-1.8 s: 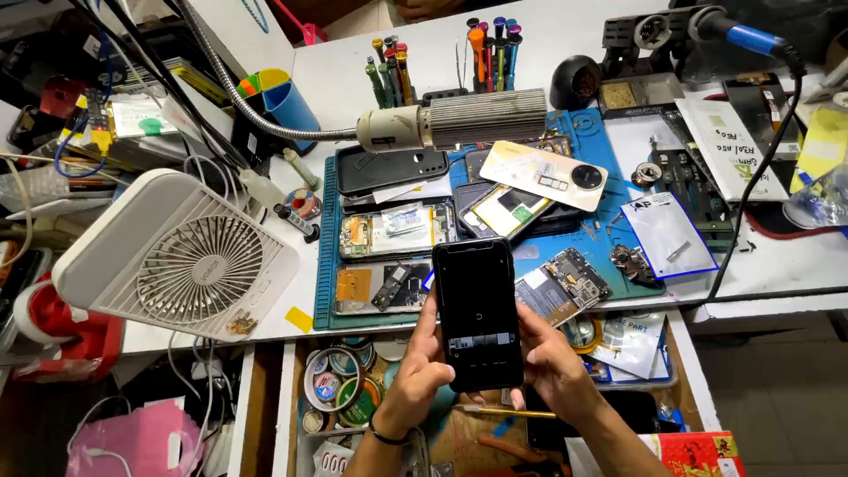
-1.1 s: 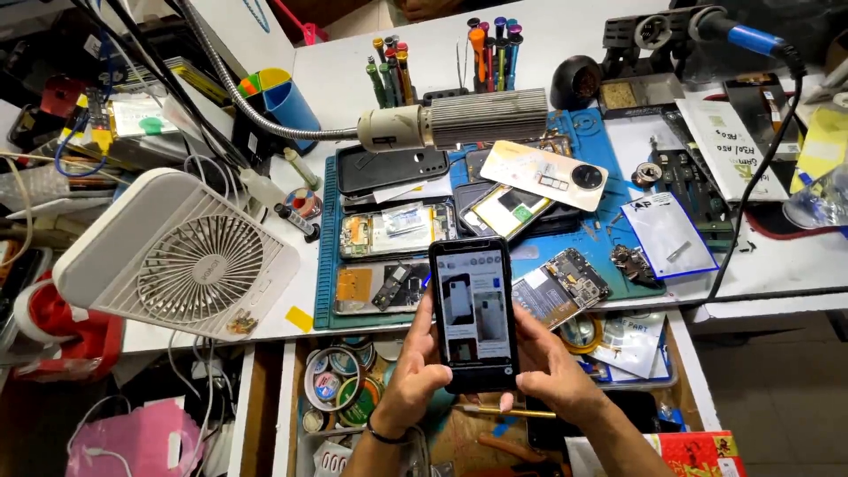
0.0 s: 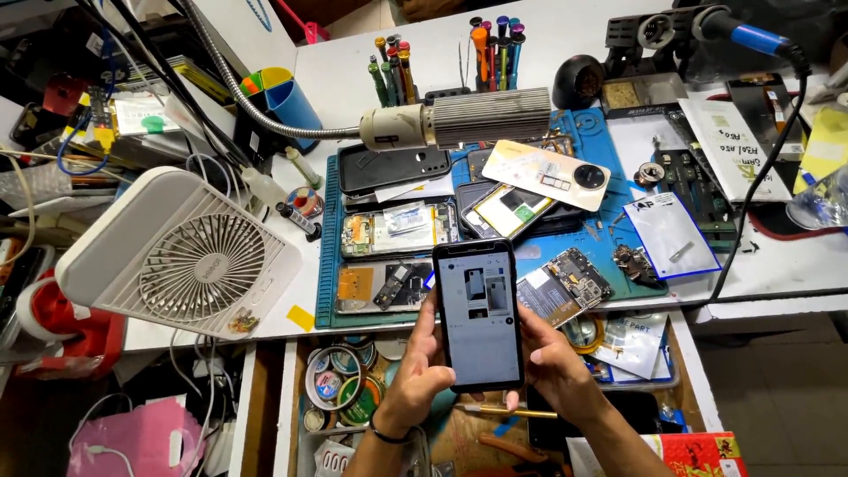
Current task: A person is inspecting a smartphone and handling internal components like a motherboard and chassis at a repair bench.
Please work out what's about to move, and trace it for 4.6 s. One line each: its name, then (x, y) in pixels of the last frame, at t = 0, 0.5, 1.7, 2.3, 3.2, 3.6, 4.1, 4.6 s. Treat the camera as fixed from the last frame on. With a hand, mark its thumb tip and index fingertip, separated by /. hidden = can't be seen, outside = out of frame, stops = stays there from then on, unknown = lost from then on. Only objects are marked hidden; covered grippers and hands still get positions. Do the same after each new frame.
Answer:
left hand: (454, 370)/(444, 280) (436, 319)/(450, 294) (459, 345)/(458, 299) stops
right hand: (532, 358)/(492, 299) (521, 364)/(477, 312) stops

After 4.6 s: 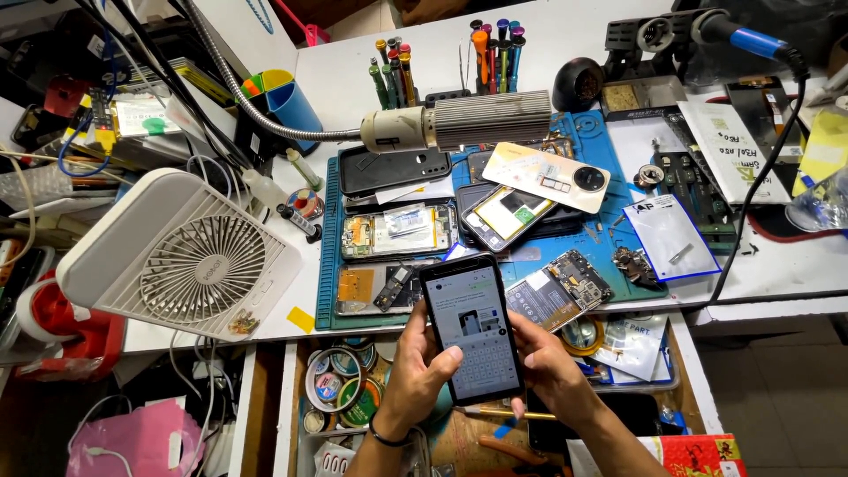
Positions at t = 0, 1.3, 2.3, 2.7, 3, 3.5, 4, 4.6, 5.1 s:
black smartphone: (472, 329) (472, 330) (472, 330) (471, 330) (471, 330) (471, 329) (466, 336) (444, 357) (454, 347)
left hand: (460, 347)/(457, 296) (459, 347)/(455, 297) (459, 347)/(455, 295) (459, 347)/(455, 296) (459, 347)/(455, 297) (459, 347)/(455, 297) (452, 343)/(438, 289) (432, 320)/(413, 300) (369, 311)/(424, 276)
right hand: (526, 361)/(481, 315) (526, 364)/(482, 313) (526, 363)/(482, 314) (526, 363)/(482, 312) (526, 363)/(482, 314) (526, 364)/(482, 314) (523, 369)/(478, 318) (502, 387)/(456, 337) (517, 373)/(462, 332)

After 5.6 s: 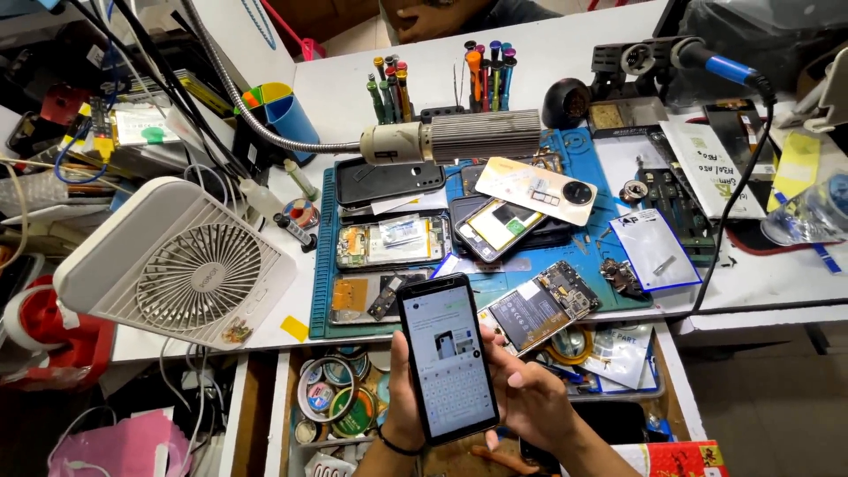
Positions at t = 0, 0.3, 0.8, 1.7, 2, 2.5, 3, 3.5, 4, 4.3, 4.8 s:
black smartphone: (448, 358) (436, 352) (421, 339) (376, 324) (400, 321) (419, 334) (399, 323) (389, 321) (391, 326) (461, 416) (464, 412)
left hand: (395, 336)/(487, 331) (381, 333)/(469, 323) (365, 322)/(456, 311) (326, 315)/(375, 287) (350, 310)/(407, 285) (368, 324)/(442, 296) (349, 312)/(412, 280) (341, 305)/(387, 282) (337, 317)/(386, 293) (428, 399)/(413, 391) (446, 405)/(406, 363)
right hand: (512, 381)/(466, 332) (495, 379)/(442, 367) (480, 382)/(462, 397) (564, 365)/(511, 345) (574, 359)/(518, 339) (535, 362)/(492, 361) (557, 360)/(507, 363) (566, 357)/(513, 356) (594, 352)/(536, 342) (600, 355)/(541, 346) (604, 347)/(546, 340)

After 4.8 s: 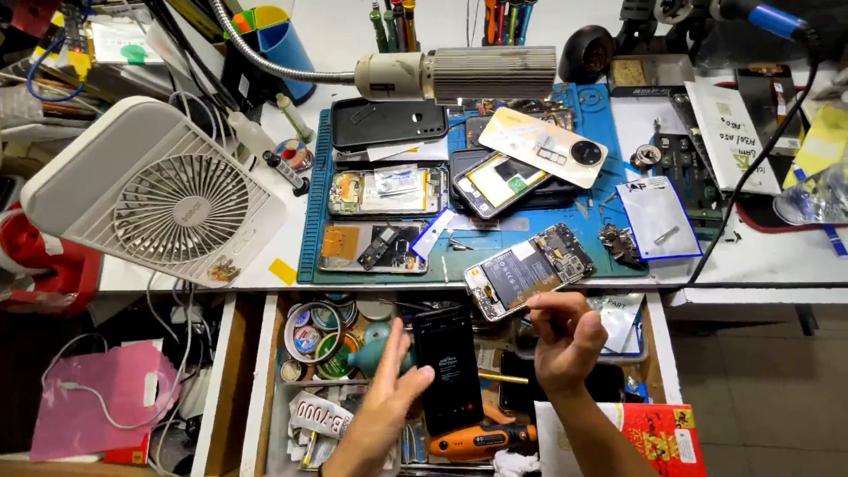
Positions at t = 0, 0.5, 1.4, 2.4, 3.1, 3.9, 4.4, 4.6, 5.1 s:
black smartphone: (448, 368) (452, 393) stops
opened phone chassis with black battery: (527, 270) (527, 270) (559, 264) (556, 271) (510, 320) (540, 298) (553, 285) (556, 285) (538, 294)
left hand: (430, 360)/(393, 318) (473, 354)/(453, 264) (521, 300)/(551, 207) (560, 351)/(505, 205) (476, 320)/(481, 302) (419, 287)/(444, 275) (441, 295)/(453, 277) (446, 298)/(457, 280) (452, 301)/(466, 285)
right hand: (594, 316)/(536, 306) (667, 309)/(620, 275) (649, 294)/(640, 257) (565, 289)/(527, 282) (525, 310)/(490, 309) (555, 297)/(532, 308) (571, 285)/(549, 282) (571, 284)/(551, 287) (552, 292)/(551, 320)

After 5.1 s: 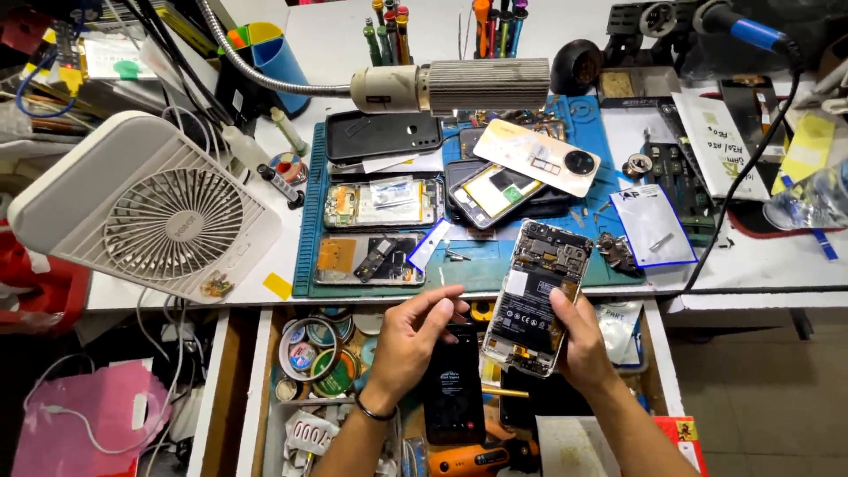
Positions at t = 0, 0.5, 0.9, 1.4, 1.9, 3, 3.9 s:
opened phone chassis with black battery: (537, 298) (528, 302) (527, 302) (547, 308) (556, 311) (553, 284) (578, 275)
left hand: (451, 307)/(464, 290) (445, 302)/(462, 288) (441, 300)/(456, 284) (443, 303)/(458, 284) (445, 302)/(459, 285) (328, 310)/(309, 255) (517, 356)/(514, 309)
right hand: (550, 296)/(550, 324) (540, 299)/(554, 331) (540, 298)/(554, 328) (568, 293)/(540, 301) (574, 297)/(548, 300) (575, 280)/(562, 293) (602, 288)/(561, 266)

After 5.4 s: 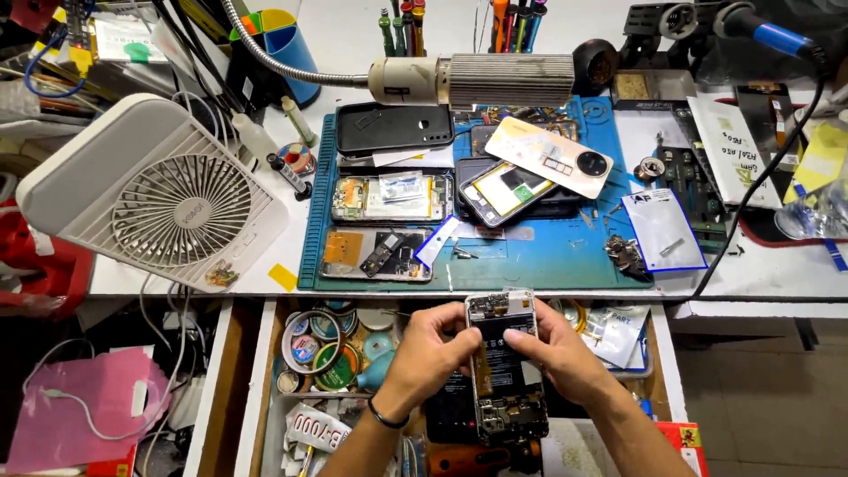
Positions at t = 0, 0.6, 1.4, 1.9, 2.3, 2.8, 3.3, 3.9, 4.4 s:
opened phone chassis with black battery: (506, 367) (499, 371) (514, 366) (527, 326) (513, 312) (508, 325) (507, 328) stops
left hand: (481, 332)/(481, 343) (476, 317)/(485, 306) (489, 311)/(500, 292) (503, 282)/(510, 248) (492, 267)/(506, 235) (492, 282)/(501, 249) (497, 282)/(498, 259) (497, 284)/(496, 266) (495, 288)/(497, 271)
right hand: (506, 337)/(493, 308) (496, 345)/(483, 320) (511, 315)/(495, 300) (528, 271)/(513, 280) (510, 257)/(501, 270) (506, 274)/(498, 285) (505, 281)/(504, 296) (502, 287)/(504, 300) (504, 289)/(512, 304)

